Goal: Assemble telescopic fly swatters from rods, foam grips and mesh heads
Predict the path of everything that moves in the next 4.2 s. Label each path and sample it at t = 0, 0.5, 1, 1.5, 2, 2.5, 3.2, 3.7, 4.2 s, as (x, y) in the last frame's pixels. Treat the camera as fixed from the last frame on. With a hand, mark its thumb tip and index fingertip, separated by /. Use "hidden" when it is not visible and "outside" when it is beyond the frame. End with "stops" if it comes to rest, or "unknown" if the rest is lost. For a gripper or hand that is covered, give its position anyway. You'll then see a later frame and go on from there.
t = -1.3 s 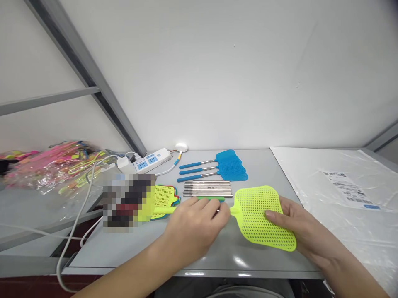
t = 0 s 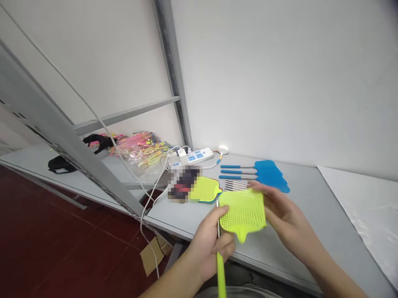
neon yellow mesh swatter head: (243, 213) (213, 194) (204, 190) (204, 191) (205, 188) stops
metal rod with neon yellow grip: (220, 255) (209, 247) (190, 235) (190, 233) (194, 232) (269, 233) (281, 235) (325, 217) (278, 220)
left hand: (228, 207)/(231, 213) (213, 200)/(211, 208) (172, 201)/(182, 206) (168, 201)/(181, 205) (171, 202)/(183, 211) (259, 219)/(260, 226) (280, 236)/(271, 234) (306, 206)/(301, 208) (266, 219)/(263, 217)
right hand: (262, 206)/(255, 193) (213, 208)/(219, 174) (201, 203)/(207, 175) (204, 208)/(207, 179) (217, 242)/(213, 217) (292, 244)/(285, 244) (291, 241)/(299, 252) (330, 211)/(344, 236) (283, 225)/(294, 232)

